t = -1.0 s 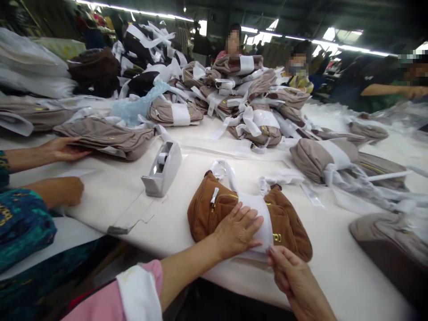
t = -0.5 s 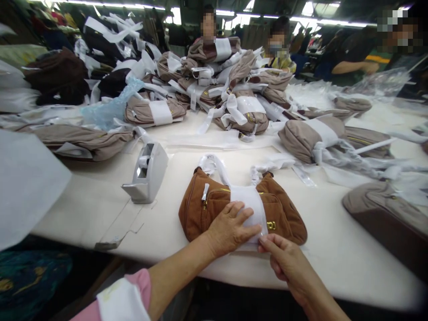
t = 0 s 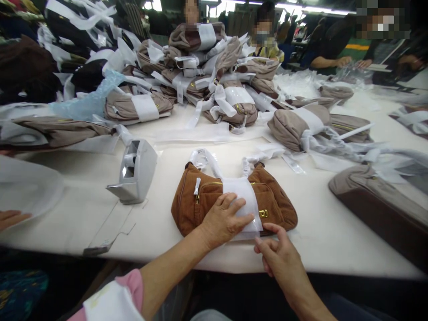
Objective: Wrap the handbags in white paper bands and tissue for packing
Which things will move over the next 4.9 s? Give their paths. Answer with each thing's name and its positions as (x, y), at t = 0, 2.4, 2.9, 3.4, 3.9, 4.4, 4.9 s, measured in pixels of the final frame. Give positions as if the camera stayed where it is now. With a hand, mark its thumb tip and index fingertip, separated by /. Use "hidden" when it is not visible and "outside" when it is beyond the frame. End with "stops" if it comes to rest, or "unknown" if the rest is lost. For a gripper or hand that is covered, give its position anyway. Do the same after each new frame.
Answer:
brown handbag with white paper band: (235, 205) (183, 192) (183, 192) (240, 209) stops
right hand: (257, 236)/(263, 230) (93, 191)/(96, 195) (60, 247)/(82, 250) unknown

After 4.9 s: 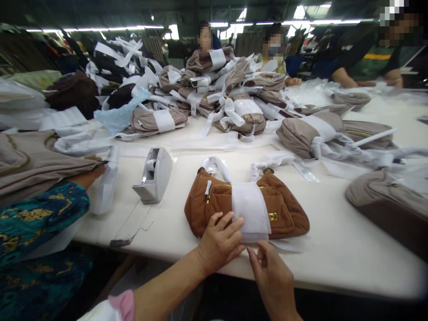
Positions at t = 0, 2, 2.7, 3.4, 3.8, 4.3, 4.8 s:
brown handbag with white paper band: (248, 210) (254, 195) (250, 193) (254, 200) (252, 205) (245, 199) (251, 212)
left hand: (244, 244)/(239, 238) (186, 184)/(188, 188) (233, 170)/(224, 162) (263, 192)/(260, 178) (229, 211)/(230, 219) (237, 191)/(232, 194) (238, 207)/(233, 220)
right hand: (251, 249)/(255, 242) (300, 239)/(288, 236) (258, 167)/(259, 176) (264, 182)/(270, 189) (277, 196)/(279, 204) (246, 179)/(254, 169) unknown

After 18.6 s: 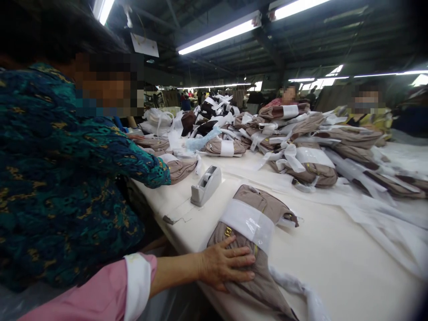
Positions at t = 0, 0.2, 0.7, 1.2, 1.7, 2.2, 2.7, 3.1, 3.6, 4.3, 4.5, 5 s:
taupe handbag with white paper band: (247, 230) (247, 231) (257, 218) (259, 221) (264, 222) (268, 222) (264, 220) (264, 219) (264, 219) (262, 219) (264, 220) (266, 220)
left hand: (231, 293)/(251, 278) (232, 294)/(250, 278) (253, 278)/(269, 272) outside/(321, 310) (312, 290)/(313, 267) (302, 281)/(301, 270) (302, 281)/(304, 270) (314, 297)/(320, 275) (318, 290)/(316, 276) (308, 277)/(306, 277) (310, 276)/(309, 276) (305, 266)/(307, 270)

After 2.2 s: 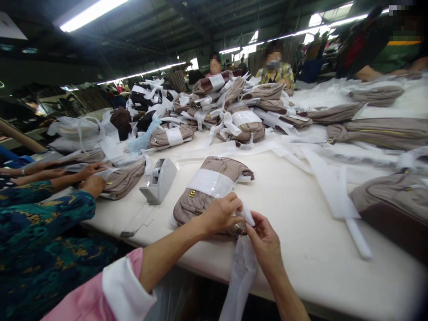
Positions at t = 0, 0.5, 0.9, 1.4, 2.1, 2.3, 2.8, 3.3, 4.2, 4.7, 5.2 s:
left hand: (242, 220)/(241, 213) (244, 220)/(245, 212) (253, 226)/(254, 209) (253, 220)/(253, 211) (249, 215)/(249, 215) (249, 213)/(250, 213) (246, 208)/(248, 210) (250, 210)/(253, 214) (244, 224)/(245, 226) (246, 206)/(250, 205) (251, 223)/(243, 215)
right hand: (247, 224)/(249, 213) (249, 222)/(253, 213) (254, 215)/(256, 215) (255, 213)/(256, 213) (256, 215)/(256, 213) (252, 216)/(254, 215) (246, 215)/(248, 207) (250, 214)/(250, 207) (248, 221)/(252, 210) (249, 221)/(248, 210) (250, 217)/(252, 206)

